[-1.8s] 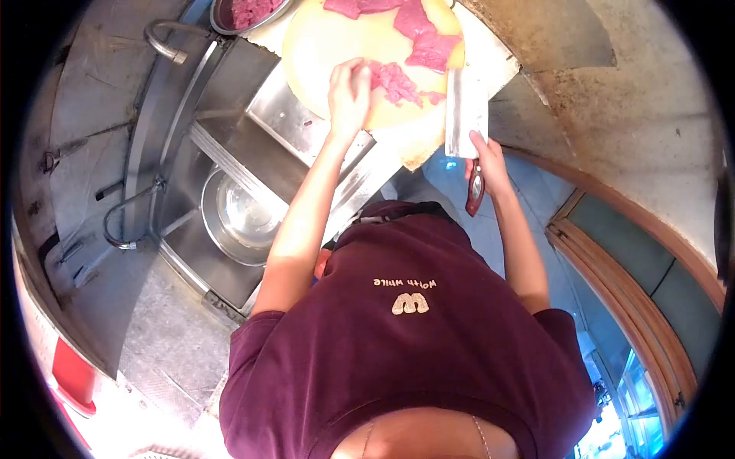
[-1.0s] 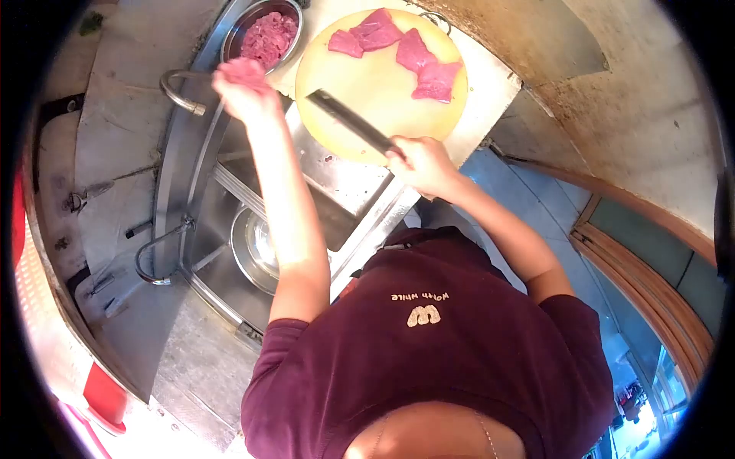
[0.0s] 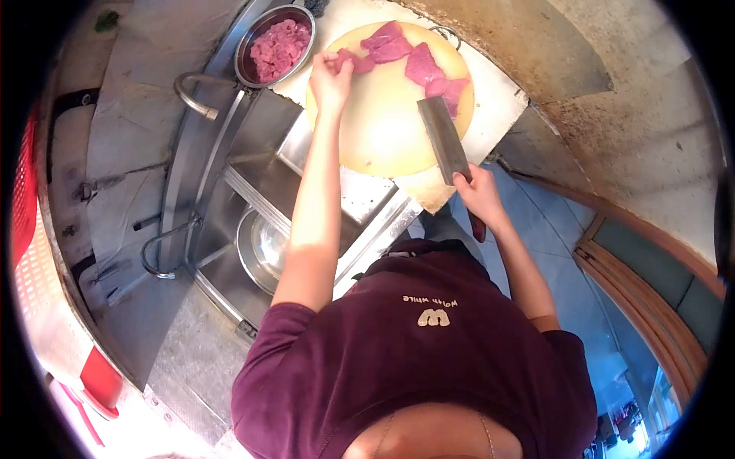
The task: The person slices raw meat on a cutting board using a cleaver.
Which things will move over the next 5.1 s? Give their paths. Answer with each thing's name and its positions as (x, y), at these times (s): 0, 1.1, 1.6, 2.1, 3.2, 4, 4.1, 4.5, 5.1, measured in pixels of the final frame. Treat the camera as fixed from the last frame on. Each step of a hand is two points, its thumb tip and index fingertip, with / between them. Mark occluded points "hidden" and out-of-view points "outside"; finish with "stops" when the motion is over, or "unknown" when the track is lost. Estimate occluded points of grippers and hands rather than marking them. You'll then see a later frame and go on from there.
steel cleaver with wooden handle: (444, 142) (412, 151) (394, 131) (409, 148) (402, 140) (381, 133) (348, 113) (405, 145) (410, 145)
piece of raw meat: (354, 62) (386, 136) (385, 143) (385, 143) (384, 146) (382, 149) stops
left hand: (346, 63)/(335, 60) (391, 140)/(389, 133) (392, 139)/(387, 133) (391, 139)/(387, 133) (390, 142)/(386, 137) (389, 146)/(386, 141) (388, 144)/(385, 137) (389, 145)/(384, 142) (388, 145)/(383, 143)
right hand: (455, 175)/(459, 179) (440, 180)/(443, 182) (425, 156)/(428, 156) (442, 173)/(446, 173) (424, 155)/(432, 152) (407, 145)/(416, 144) (377, 124)/(391, 126) (432, 157)/(438, 155) (437, 161)/(447, 159)

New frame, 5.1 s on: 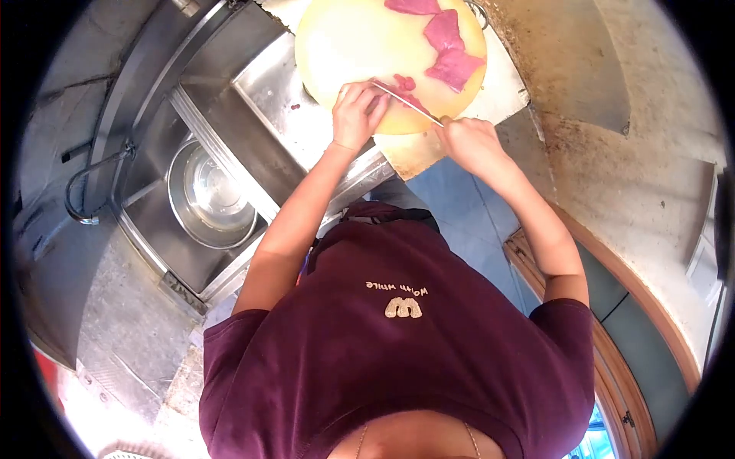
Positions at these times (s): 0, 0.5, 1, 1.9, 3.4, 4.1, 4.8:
steel cleaver with wooden handle: (410, 106) (397, 99) (373, 78) (348, 82) (392, 108) (385, 106) (336, 89)
piece of raw meat: (374, 103) (373, 105) (372, 104) (366, 107) (361, 114) (361, 109) (358, 114)
left hand: (384, 98)/(380, 94) (381, 102)/(380, 97) (381, 102)/(381, 98) (377, 105)/(374, 98) (368, 112)/(369, 107) (364, 112)/(368, 107) (362, 113)/(367, 107)
right hand: (436, 131)/(445, 131) (422, 123)/(437, 126) (401, 98)/(413, 98) (377, 94)/(383, 86) (416, 127)/(431, 126) (413, 120)/(413, 110) (367, 105)/(373, 100)

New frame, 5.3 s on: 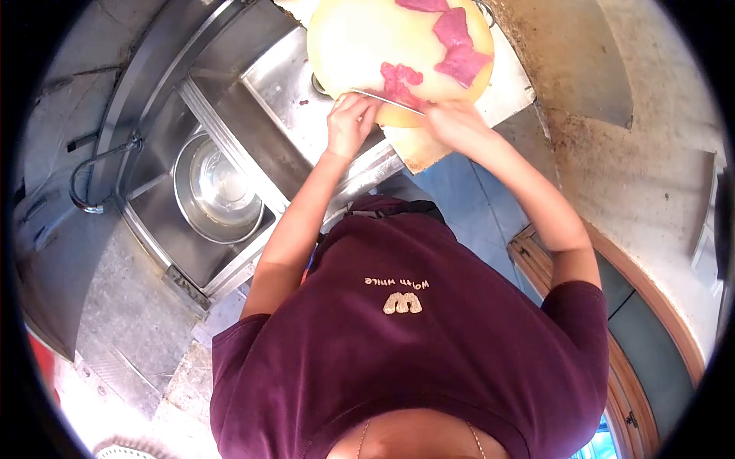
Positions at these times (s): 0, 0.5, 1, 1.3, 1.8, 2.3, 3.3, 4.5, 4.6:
steel cleaver with wooden handle: (389, 102) (399, 106) (381, 100) (342, 91) (437, 67) (459, 136) (477, 92) (464, 102) (455, 93)
small pile of raw meat slices: (400, 83) (400, 83) (400, 83) (400, 83) (395, 80) (412, 85) outside hidden hidden
strip of raw meat: (423, 5) (423, 5) (423, 5) (423, 5) (423, 5) (423, 5) (423, 5) (395, 77) (394, 77)
left hand: (370, 108)/(374, 103) (371, 111)/(377, 105) (371, 115)/(377, 109) (367, 114)/(372, 108) (381, 61)/(386, 57) (426, 97)/(417, 62) outside (387, 80)/(377, 76) (378, 81)/(364, 74)
right hand: (420, 115)/(424, 110) (433, 125)/(442, 122) (410, 115)/(426, 117) (363, 100)/(377, 100) (449, 77)/(433, 85) (463, 154)/(456, 165) (473, 123)/(465, 126) (469, 133)/(466, 139) (465, 132)/(465, 138)

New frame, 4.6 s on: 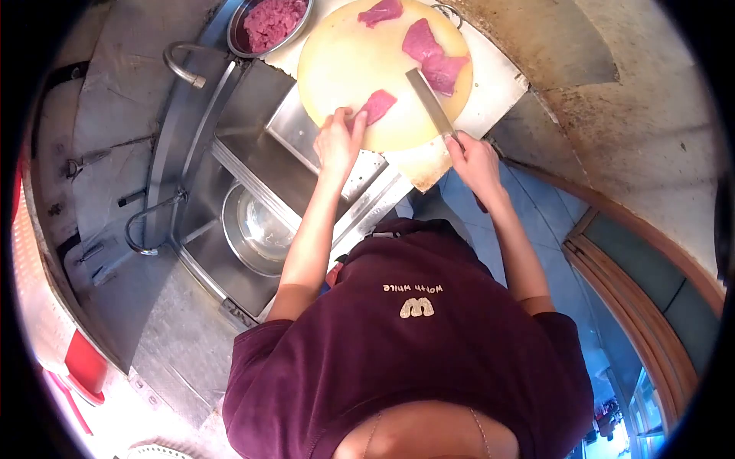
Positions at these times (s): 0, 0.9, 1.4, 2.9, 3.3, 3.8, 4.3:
steel cleaver with wooden handle: (432, 106) (379, 82) (340, 74) (401, 111) (353, 70) (330, 88) (392, 109)
left hand: (361, 115)/(349, 111) (384, 106)/(385, 99) (382, 107)/(381, 100) (380, 115)/(379, 107) stops
right hand: (450, 141)/(455, 146) (415, 101)/(408, 96) (375, 90)/(377, 85) (435, 126)/(441, 122) (383, 81)/(397, 89) (368, 95)/(372, 95) (418, 120)/(425, 118)

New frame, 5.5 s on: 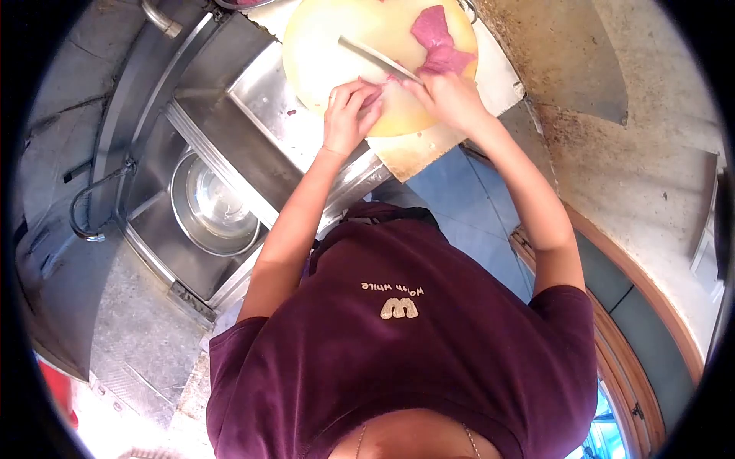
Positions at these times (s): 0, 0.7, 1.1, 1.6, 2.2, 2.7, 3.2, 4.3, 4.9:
steel cleaver with wooden handle: (380, 60) (379, 98) (360, 69) (353, 88) (385, 94) (359, 95) (363, 78) (370, 85) (384, 113)
strip of raw meat: (369, 96) (364, 105) (364, 104) (362, 108) (365, 104) (361, 111) (364, 105) (360, 106) (356, 112)
left hand: (375, 101)/(376, 91) (371, 102)/(369, 97) (374, 103)/(371, 97) (370, 105)/(367, 97) (370, 105)/(368, 97) (369, 108)/(365, 102) (372, 108)/(367, 100) (368, 106)/(362, 100) (363, 109)/(358, 105)
right hand: (409, 85)/(419, 86) (421, 121)/(422, 119) (389, 84)/(405, 91) (395, 106)/(398, 103) (400, 105)/(413, 104) (401, 116)/(401, 113) (390, 95)/(404, 97) (396, 104)/(407, 104) (412, 138)/(418, 136)

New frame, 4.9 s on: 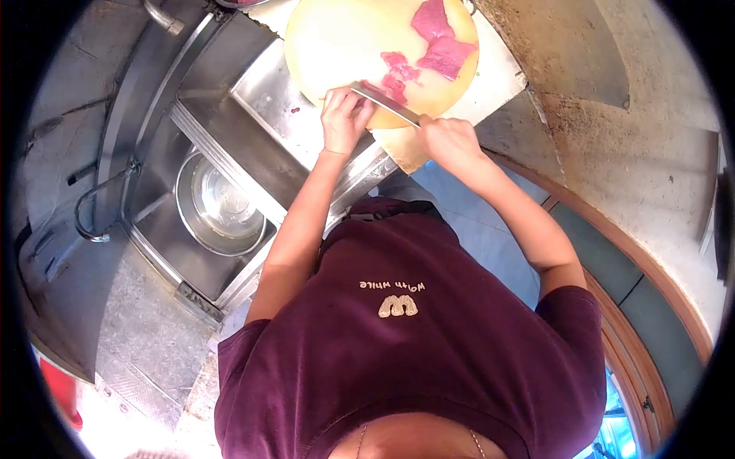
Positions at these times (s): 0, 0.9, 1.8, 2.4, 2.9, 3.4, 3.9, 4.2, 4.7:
steel cleaver with wooden handle: (388, 104) (340, 85) (367, 101) (387, 106) (338, 80) (337, 91) (382, 112) (326, 93) (344, 105)
strip of raw meat: (359, 104) (356, 106) (353, 111) (353, 107) (350, 109) (344, 113) (345, 113) (342, 116) (340, 120)
left hand: (366, 101)/(362, 97) (365, 103)/(361, 98) (362, 105)/(360, 100) (360, 106)/(360, 99) (360, 107)/(358, 99) (355, 107)/(352, 102) (355, 109)/(353, 104) (352, 111)/(351, 106) (349, 114)/(350, 109)
right hand: (416, 128)/(423, 126) (386, 107)/(385, 104) (403, 124)/(407, 123) (416, 126)/(429, 132) (367, 100)/(380, 101) (374, 111)/(383, 112) (413, 131)/(424, 131) (355, 111)/(367, 110) (378, 117)/(389, 121)

